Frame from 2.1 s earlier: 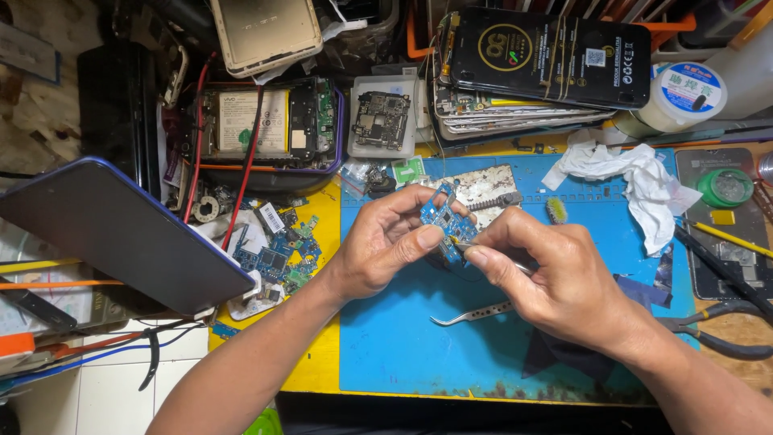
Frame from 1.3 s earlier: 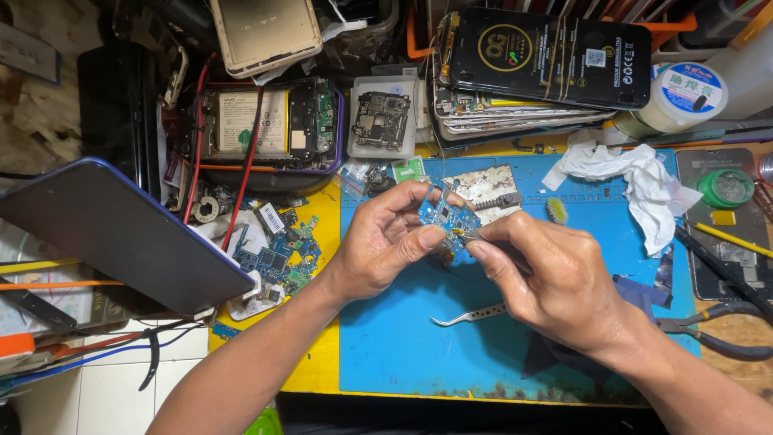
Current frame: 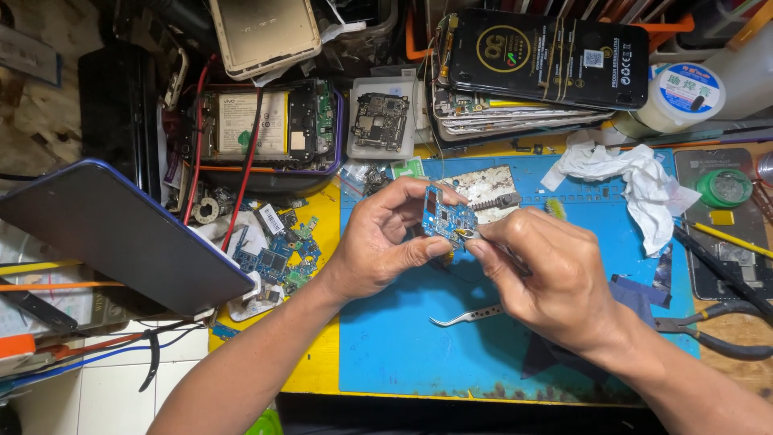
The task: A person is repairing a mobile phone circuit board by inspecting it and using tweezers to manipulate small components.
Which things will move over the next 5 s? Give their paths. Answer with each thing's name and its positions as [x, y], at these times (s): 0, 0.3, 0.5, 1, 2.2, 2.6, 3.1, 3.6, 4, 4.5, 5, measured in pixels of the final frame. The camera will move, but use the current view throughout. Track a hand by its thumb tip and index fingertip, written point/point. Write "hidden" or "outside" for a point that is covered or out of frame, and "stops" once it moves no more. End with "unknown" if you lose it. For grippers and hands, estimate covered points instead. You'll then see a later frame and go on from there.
blue phone circuit board: [448, 219] [448, 214] [442, 202] [433, 185] [440, 183] [441, 187] [436, 183] stops
silver metal nippers: [481, 239] [481, 239] [506, 223] hidden [480, 247] stops
left hand: [445, 246]/[446, 203] [442, 234]/[445, 192] [423, 216]/[432, 180] [413, 188]/[435, 163] [411, 185]/[418, 169] [414, 185]/[423, 170] [413, 182]/[417, 167] [409, 178]/[413, 163] [406, 176]/[410, 161] [401, 175]/[410, 155] [409, 176]/[411, 159]
right hand: [473, 244]/[490, 249] [477, 247]/[490, 245] [495, 228]/[510, 231] [460, 261]/[492, 266] [501, 247]/[487, 229] [485, 251]/[478, 229] [444, 260]/[446, 250] [473, 309]/[477, 289] [460, 264]/[439, 251] [465, 258]/[457, 249] [482, 267]/[476, 253]

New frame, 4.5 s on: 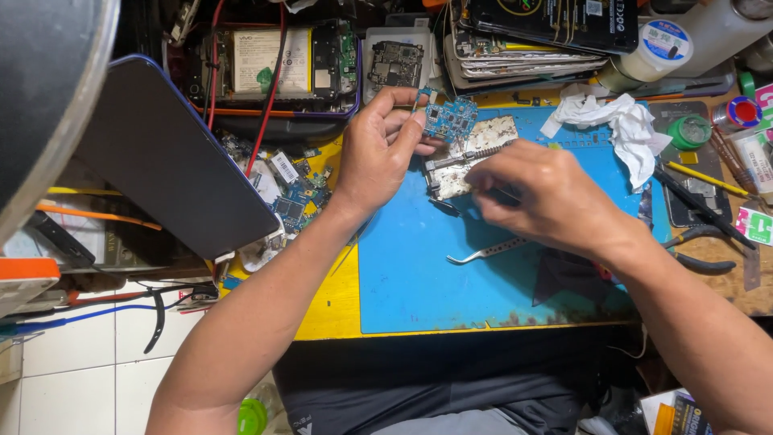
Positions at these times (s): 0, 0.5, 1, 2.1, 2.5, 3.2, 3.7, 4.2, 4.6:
blue phone circuit board: [448, 118] [451, 121] [449, 124] [452, 123] [449, 114] [462, 128] [456, 126] [459, 130] [468, 135]
left hand: [418, 118]/[424, 100] [427, 117]/[428, 102] [421, 119]/[426, 101] [419, 119]/[425, 102] [423, 113]/[425, 99] [430, 122]/[439, 111] [435, 128]/[433, 108] [437, 133]/[442, 115] [448, 144]/[454, 121]
right hand: [480, 196]/[472, 188] [495, 204]/[491, 189] [485, 203]/[481, 198] [483, 207]/[478, 196] [422, 372]/[408, 363] unknown

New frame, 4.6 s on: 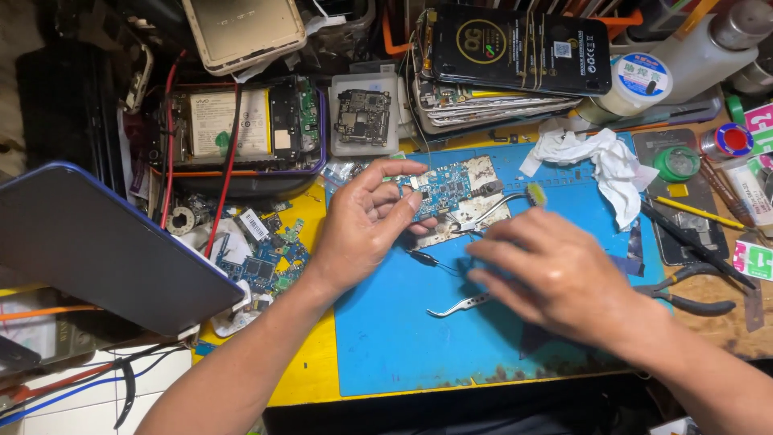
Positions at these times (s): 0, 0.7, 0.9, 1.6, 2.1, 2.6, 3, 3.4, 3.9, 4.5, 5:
blue phone circuit board: [440, 191] [460, 209] [459, 217] [458, 266] stops
jumper wire with red and black clips: [449, 268] [449, 268] [449, 268] [449, 268] [449, 268] [427, 229] [465, 234] [412, 187] [443, 226] [440, 223] [449, 231]
left hand: [420, 198]/[426, 173] [440, 225]/[440, 208] [441, 231]/[446, 213] [434, 234]/[424, 206] [427, 228]/[425, 219] [434, 229]/[429, 215] [469, 274]/[474, 225] [417, 195]/[433, 189] [429, 216]/[447, 211] [444, 237]/[456, 206] [441, 247]/[446, 236]
right hand: [472, 276]/[470, 249] [522, 225]/[522, 188] [476, 246]/[468, 192] [511, 208]/[518, 202] [513, 231]/[535, 224] [488, 218]/[497, 209] [485, 232]/[481, 225] [453, 303]/[451, 251] [441, 250]/[436, 212] [493, 214]/[478, 198] [506, 227]/[484, 192]

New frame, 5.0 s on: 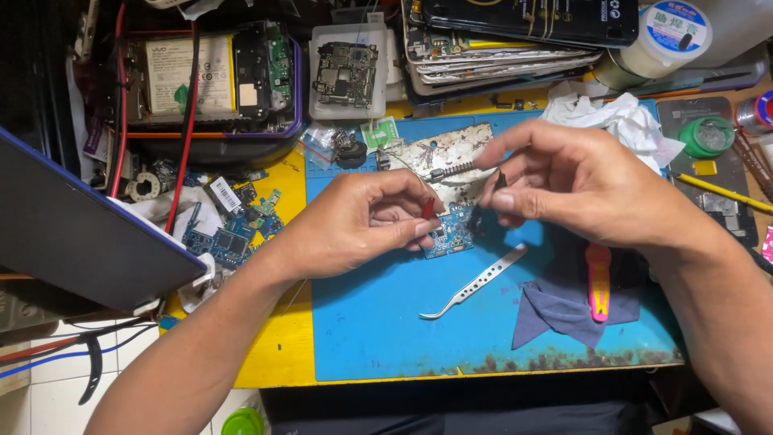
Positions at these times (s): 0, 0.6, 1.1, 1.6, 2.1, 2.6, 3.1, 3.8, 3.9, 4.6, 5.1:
blue phone circuit board: [451, 232] [451, 232] [451, 232] [451, 232] [451, 232] [454, 231] [450, 229] [459, 208] [459, 209] [452, 201] [450, 202]
jumper wire with red and black clips: [431, 207] [428, 215] [473, 189] [490, 126] [474, 121] [497, 190] [491, 202] [503, 185] [503, 184] [507, 175] [482, 202]
left hand: [428, 227]/[434, 215] [426, 232]/[428, 220] [434, 232]/[441, 225] [430, 217]/[423, 185] [419, 192]/[409, 142] [449, 263]/[445, 208] [442, 261]/[444, 217] [433, 214]/[440, 201] [434, 213]/[438, 196] [434, 204]/[429, 175] [434, 201]/[423, 171]
right hand: [503, 206]/[481, 166] [490, 249]/[494, 241] [489, 241]/[487, 225] [524, 172]/[520, 155] [521, 169]/[525, 150] [508, 202]/[507, 183] [496, 218]/[497, 199] [501, 190]/[496, 178] [507, 189]/[497, 181] [510, 185]/[507, 164] [488, 214]/[478, 195]

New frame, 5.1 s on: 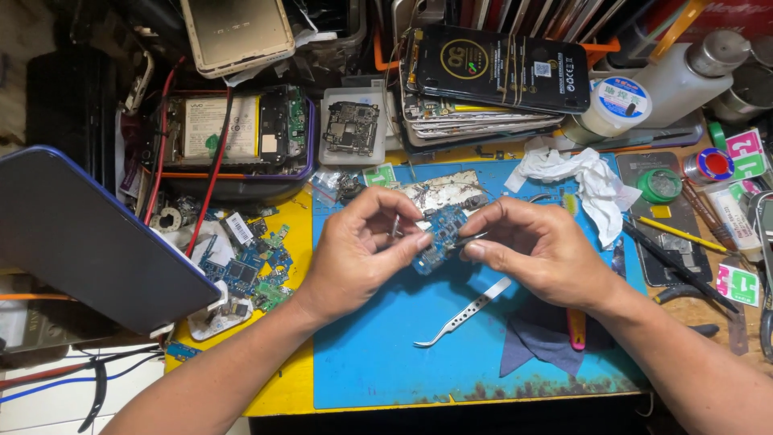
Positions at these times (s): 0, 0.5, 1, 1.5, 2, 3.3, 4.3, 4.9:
blue phone circuit board: [440, 238] [446, 248] [426, 221] [423, 216] [417, 211] [423, 233] [427, 226] [434, 243]
jumper wire with red and black clips: [469, 239] [465, 254] [473, 236] [472, 229] [468, 230] [484, 229] [480, 220] [456, 197]
left hand: [427, 238]/[417, 211] [440, 274]/[436, 243] [421, 250]/[422, 222] [419, 243]/[420, 215] [418, 242]/[417, 213] [418, 241]/[426, 225] [414, 236]/[428, 218] [417, 235]/[432, 230]
right hand: [474, 250]/[465, 233] [476, 258]/[468, 243] [477, 248]/[476, 231] [471, 243]/[467, 224] [471, 241]/[462, 227] [487, 234]/[482, 228] [486, 225]/[475, 212] [470, 248]/[460, 231]

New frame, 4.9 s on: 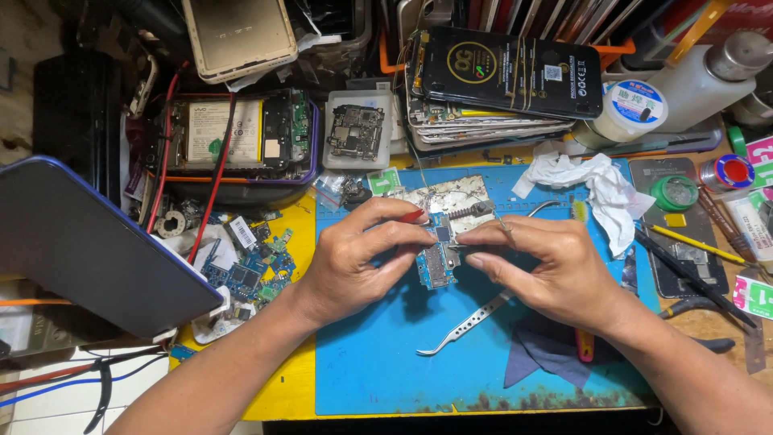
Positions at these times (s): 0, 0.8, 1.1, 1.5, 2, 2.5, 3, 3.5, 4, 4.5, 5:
blue phone circuit board: [436, 251] [436, 249] [436, 249] [443, 239] [442, 256] [443, 260] [447, 261] [441, 224] [442, 231] [435, 256] [434, 260]
jumper wire with red and black clips: [459, 203] [458, 205] [458, 205] [460, 206] [468, 227] [470, 233] [471, 229] [478, 246] [478, 242] [474, 244] [470, 244]
left hand: [419, 242]/[434, 238] [416, 239]/[432, 231] [416, 239]/[434, 232] [418, 236]/[430, 225] [426, 251]/[437, 253] [425, 254]/[436, 258] [423, 250]/[434, 245] [421, 245]/[424, 228] [419, 244]/[427, 227] [417, 248]/[427, 236] [416, 247]/[428, 238]
right hand: [474, 255]/[463, 238] [473, 252]/[458, 234] [470, 256]/[459, 237] [486, 242]/[475, 229] [479, 259]/[467, 250] [480, 255]/[469, 245] [483, 245]/[477, 237] [484, 252]/[469, 247] [486, 248]/[472, 241] [482, 253]/[477, 249] [483, 249]/[476, 248]

